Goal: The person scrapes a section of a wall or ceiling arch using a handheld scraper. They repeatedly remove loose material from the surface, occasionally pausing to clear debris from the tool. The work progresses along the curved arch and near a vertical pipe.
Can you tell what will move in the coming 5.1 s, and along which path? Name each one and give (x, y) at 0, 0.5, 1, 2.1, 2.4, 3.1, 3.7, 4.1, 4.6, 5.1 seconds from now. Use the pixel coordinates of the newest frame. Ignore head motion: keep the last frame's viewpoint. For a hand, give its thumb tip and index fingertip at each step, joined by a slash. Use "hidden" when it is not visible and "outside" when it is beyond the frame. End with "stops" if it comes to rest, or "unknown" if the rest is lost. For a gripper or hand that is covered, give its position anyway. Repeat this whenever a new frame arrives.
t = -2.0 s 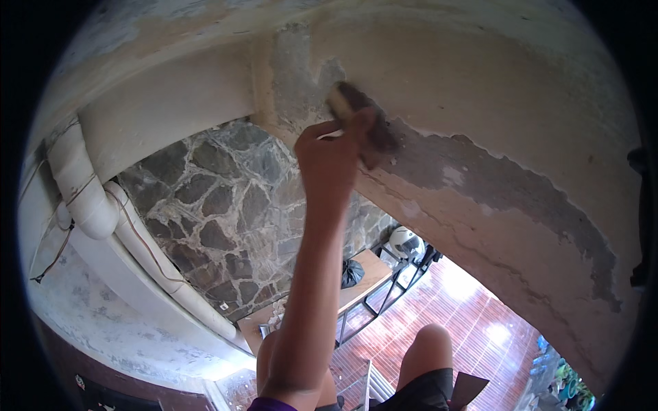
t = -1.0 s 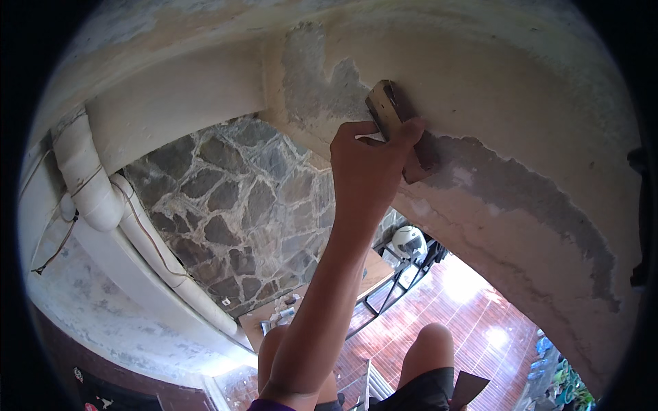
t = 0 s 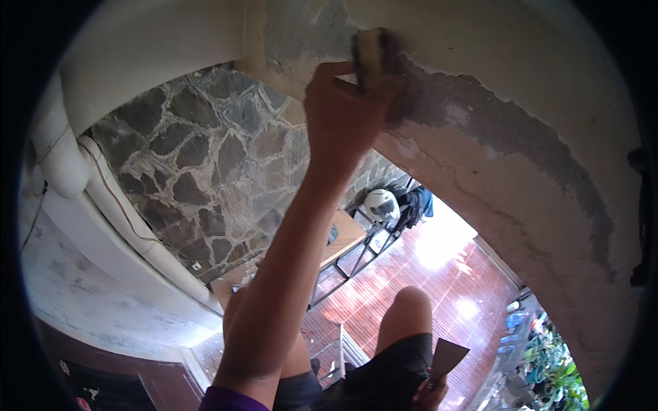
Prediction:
wooden block wrapped in brown sandpaper: (376, 74) (416, 90) (383, 86) (423, 103) (414, 98) (364, 79) (385, 82) (354, 86) (388, 88) (396, 135)
left hand: (397, 83)/(359, 78) (421, 105)/(385, 87) (414, 101)/(380, 88) (430, 117)/(392, 92) (427, 119)/(393, 97) (381, 92)/(351, 84) (402, 97)/(364, 82) (373, 83)/(345, 89) (392, 96)/(358, 91) (412, 155)/(381, 132)

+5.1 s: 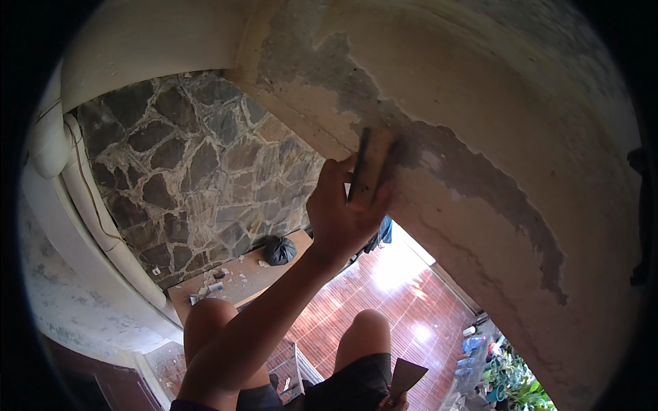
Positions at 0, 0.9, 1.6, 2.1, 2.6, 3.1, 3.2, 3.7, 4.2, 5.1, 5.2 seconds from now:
wooden block wrapped in brown sandpaper: (371, 170) (348, 149) (364, 169) (379, 177) (365, 163) (391, 184) (357, 148) (350, 144) (328, 129) (327, 121) (342, 134)
left hand: (383, 189)/(358, 165) (369, 173)/(343, 155) (385, 192)/(355, 166) (385, 194)/(363, 161) (386, 182)/(352, 156) (392, 203)/(372, 165) (369, 172)/(342, 146) (353, 159)/(336, 133) (347, 155)/(326, 134) (339, 140)/(317, 121) (347, 148)/(326, 131)

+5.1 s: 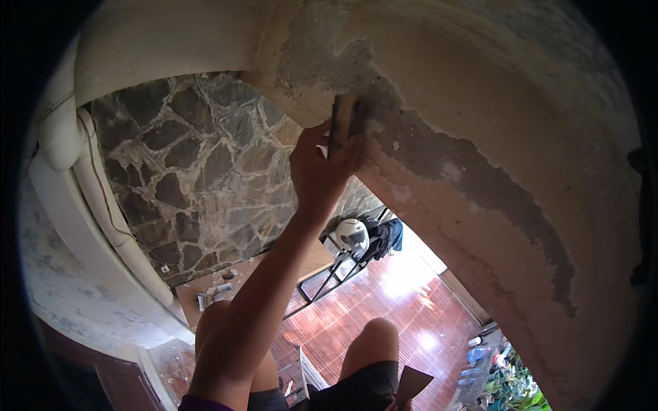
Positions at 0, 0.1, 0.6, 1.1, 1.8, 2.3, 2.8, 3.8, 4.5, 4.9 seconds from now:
wooden block wrapped in brown sandpaper: (347, 128) (362, 142) (364, 136) (361, 120) (336, 115) (336, 99) (320, 100) (332, 83) (329, 73) (326, 68)
metal putty knife scraper: (405, 394) (407, 393) (406, 392) (405, 392) (409, 388) (407, 381) stops
left hand: (359, 148)/(337, 128) (367, 156)/(345, 138) (373, 152)/(347, 129) (368, 134)/(344, 118) (341, 119)/(324, 116) (342, 99)/(317, 104) (341, 93)/(320, 104) (344, 89)/(316, 98) (348, 72)/(319, 75) (346, 71)/(323, 71)

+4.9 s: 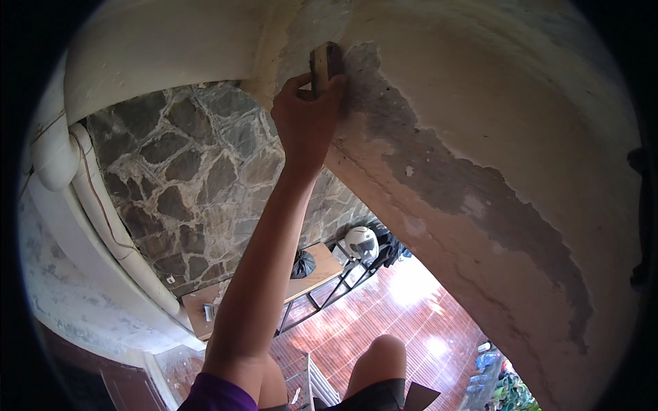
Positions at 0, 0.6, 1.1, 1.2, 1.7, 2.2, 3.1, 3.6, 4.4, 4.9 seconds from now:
wooden block wrapped in brown sandpaper: (328, 76) (335, 75) (324, 80) (306, 92) (261, 98) (315, 96) (242, 261) (258, 266) (224, 262) (232, 236)
metal putty knife scraper: (416, 400) (416, 400) (413, 404) (413, 405) (418, 397) (411, 402) (281, 321) (321, 350) (332, 336) (326, 344)
left hand: (350, 79)/(324, 80) (349, 82)/(325, 72) (326, 90)/(304, 85) (311, 94)/(292, 93) (243, 92)/(267, 93) (328, 99)/(306, 95) (222, 267)/(242, 248) (254, 286)/(252, 253) (190, 260)/(241, 255) (224, 231)/(249, 243)
right hand: outside outside outside outside outside outside (291, 349)/(288, 318) (320, 367)/(316, 343) (336, 339)/(327, 330) (329, 345)/(324, 337)

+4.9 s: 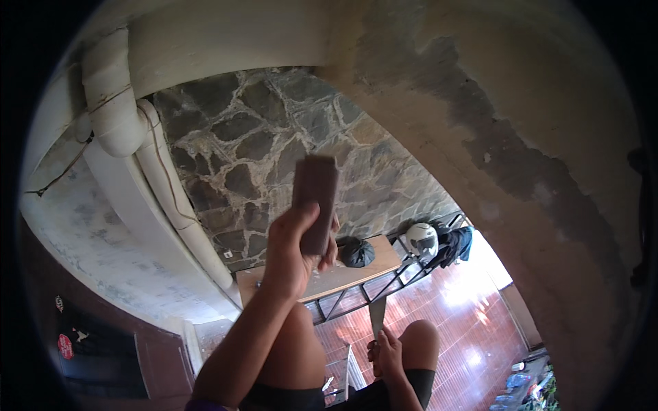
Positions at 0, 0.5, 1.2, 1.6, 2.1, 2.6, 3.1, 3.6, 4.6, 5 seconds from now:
wooden block wrapped in brown sandpaper: (315, 204) (424, 87) (421, 81) (404, 62) (423, 55) (417, 36) (414, 36) (349, 128) (378, 111) (409, 56)
left hand: (309, 197)/(330, 213) (434, 96)/(406, 86) (430, 86)/(408, 83) (423, 68)/(397, 70) (435, 54)/(410, 60) (434, 29)/(412, 53) (433, 44)/(406, 47) (335, 116)/(362, 115) (371, 104)/(377, 97) (425, 64)/(398, 54)
right hand: (380, 332)/(376, 324) (378, 331)/(376, 322) (372, 332)/(371, 323) (371, 332)/(369, 322) (372, 334)/(370, 323) stops

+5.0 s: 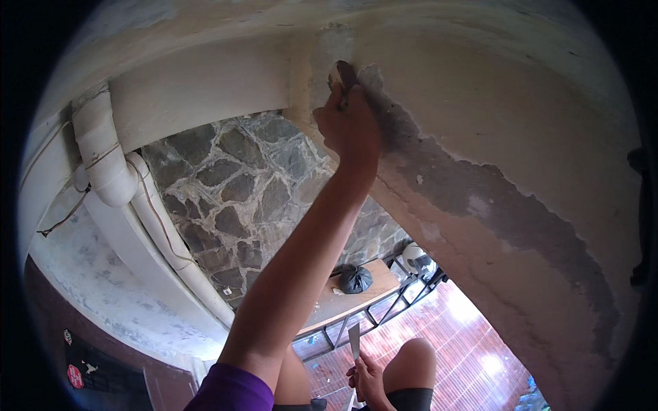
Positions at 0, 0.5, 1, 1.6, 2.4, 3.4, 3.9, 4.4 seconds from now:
wooden block wrapped in brown sandpaper: (349, 90) (351, 90) (344, 86) (343, 85) (278, 241) (215, 403) (219, 391) (215, 390)
metal putty knife scraper: (357, 354) (353, 354) (353, 354) (356, 353) (358, 357) (317, 357) (343, 361) (506, 394)
left hand: (363, 96)/(340, 91) (357, 77)/(346, 83) (355, 82)/(350, 84) (357, 82)/(345, 81) (257, 243)/(285, 232) outside/(217, 385) (216, 407)/(216, 368) (208, 403)/(214, 374)
right hand: (358, 360)/(355, 350) (355, 361)/(352, 351) (355, 360)/(351, 350) (357, 360)/(353, 349) (361, 360)/(356, 350) (320, 359)/(314, 348) (347, 363)/(341, 353) (516, 397)/(501, 401)

